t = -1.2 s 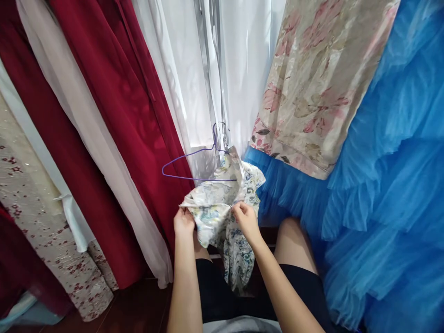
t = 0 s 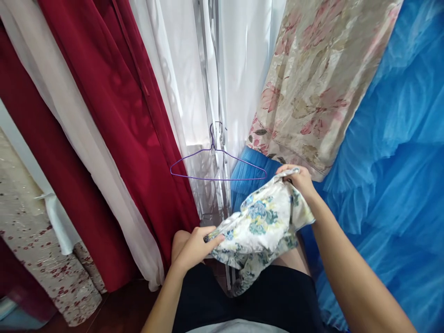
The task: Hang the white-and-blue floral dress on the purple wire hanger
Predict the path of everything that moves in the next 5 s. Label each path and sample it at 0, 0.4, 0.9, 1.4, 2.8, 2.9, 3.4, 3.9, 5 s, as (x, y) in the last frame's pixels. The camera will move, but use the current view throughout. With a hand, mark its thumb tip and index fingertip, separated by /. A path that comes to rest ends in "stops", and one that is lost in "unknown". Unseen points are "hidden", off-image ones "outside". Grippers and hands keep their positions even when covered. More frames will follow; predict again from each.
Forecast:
white-and-blue floral dress: (258, 227) (229, 221) (217, 208) (218, 214) (230, 212) (227, 213) (233, 223) (227, 217) (232, 211)
purple wire hanger: (216, 163) (216, 163) (216, 163) (217, 155) (243, 146) (232, 149) (223, 164) (228, 162) (228, 162)
left hand: (225, 237)/(216, 246) (202, 201)/(199, 209) (168, 174)/(172, 170) (180, 161)/(177, 162) unknown
right hand: (283, 179)/(277, 175) (240, 161)/(241, 162) (244, 158)/(243, 162) (255, 163)/(258, 173) (274, 173)/(280, 163) (269, 172)/(275, 164) (270, 190)/(274, 182) (231, 216)/(232, 229) (230, 238)/(234, 248)

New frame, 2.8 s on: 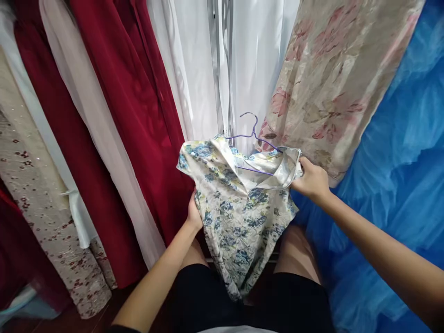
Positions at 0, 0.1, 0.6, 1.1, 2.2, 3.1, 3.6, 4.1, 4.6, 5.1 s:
white-and-blue floral dress: (239, 213) (236, 214) (242, 224) (236, 218) (241, 212) (242, 213) (235, 205) (246, 220) (278, 244) (277, 273)
purple wire hanger: (254, 148) (244, 150) (235, 165) (242, 163) stops
right hand: (285, 176)/(291, 166) (280, 175)/(286, 166) (281, 192)/(285, 184) (240, 217)/(242, 230) (240, 239)/(244, 249) (246, 170)/(248, 176) (237, 192)/(243, 199) (263, 215)/(264, 221) (281, 215)/(260, 214) (276, 244)/(266, 244)

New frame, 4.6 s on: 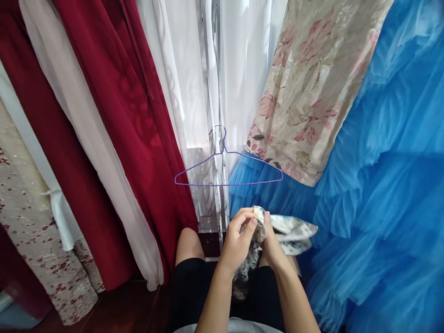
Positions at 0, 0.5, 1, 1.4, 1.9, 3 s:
white-and-blue floral dress: (260, 239) (259, 265) (238, 234) (215, 215) (220, 220) (231, 214)
left hand: (254, 219)/(260, 223) (245, 229)/(265, 241) (206, 224)/(196, 226) (181, 188)/(184, 188) (206, 169)/(210, 160) (181, 180)/(183, 183)
right hand: (265, 212)/(246, 212) (257, 238)/(250, 239) (255, 189)/(260, 194) (237, 175)/(235, 173) (247, 182)/(245, 175) unknown

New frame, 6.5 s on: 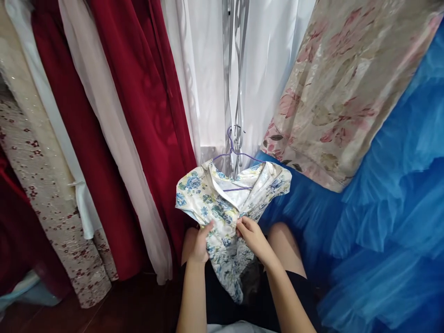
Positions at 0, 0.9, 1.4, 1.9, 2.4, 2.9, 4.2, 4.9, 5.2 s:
white-and-blue floral dress: (229, 217) (235, 209) (236, 217) (233, 210) (243, 210) (251, 248) (237, 214) (232, 213) (238, 205)
purple wire hanger: (232, 164) (232, 164) (232, 164) (232, 164) (232, 164) (232, 164) (232, 164) (234, 157) (226, 142)
right hand: (235, 220)/(239, 229) (240, 177)/(237, 181) (242, 170)/(239, 176) (231, 166)/(234, 174) (232, 189)/(237, 196) (265, 216)/(257, 222) (258, 169)/(257, 169) (270, 173)/(271, 177) (273, 142)/(266, 147)

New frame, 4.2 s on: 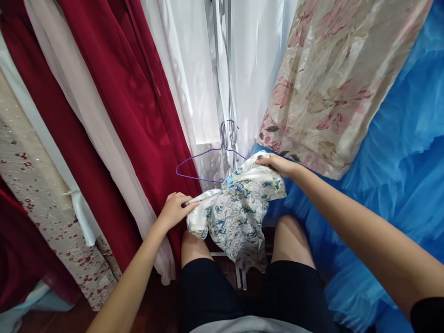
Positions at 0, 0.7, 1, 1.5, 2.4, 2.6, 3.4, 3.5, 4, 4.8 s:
white-and-blue floral dress: (236, 211) (232, 211) (236, 202) (186, 258) (244, 216) (241, 213) (243, 215) (242, 213) (244, 213) (241, 206)
purple wire hanger: (219, 162) (225, 155) (215, 141) (185, 194) (233, 156) (234, 155) (246, 158) stops
left hand: (199, 202)/(193, 208) (192, 156)/(190, 157) (196, 155)/(189, 164) (207, 154)/(217, 173) (229, 229)/(219, 216) (233, 234)/(223, 217) (248, 244)/(243, 227) (249, 245)/(243, 226) (221, 228)/(210, 219) (252, 247)/(259, 244)
right hand: (255, 164)/(254, 164) (267, 167)/(268, 171) (267, 135)/(261, 141) (240, 188)/(238, 186) (289, 161)/(286, 167) (289, 156)/(285, 162) (245, 225)/(255, 237) (246, 222)/(256, 233) (255, 223)/(255, 235) (248, 156)/(246, 159)

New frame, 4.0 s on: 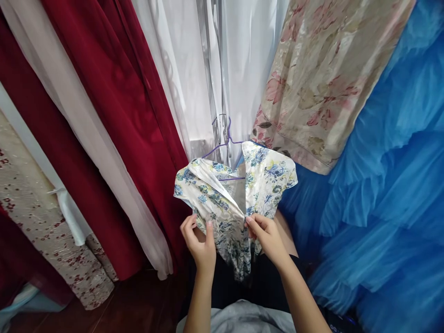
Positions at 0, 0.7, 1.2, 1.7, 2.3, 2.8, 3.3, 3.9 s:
white-and-blue floral dress: (236, 208) (233, 201) (237, 207) (249, 197) (259, 227) (255, 239) (250, 229) (226, 208)
left hand: (214, 223)/(203, 215) (244, 240)/(251, 238) (235, 149)/(237, 154) (198, 189)/(199, 193) (254, 206)/(258, 206) (244, 251)/(239, 251) (214, 236)/(208, 240) (196, 167)/(199, 168)
right hand: (246, 217)/(247, 229) (240, 151)/(238, 154) (240, 164)/(241, 170) (249, 183)/(245, 186) (263, 203)/(248, 210) (267, 210)/(265, 207) (262, 183)/(263, 179) (253, 176)/(253, 178)

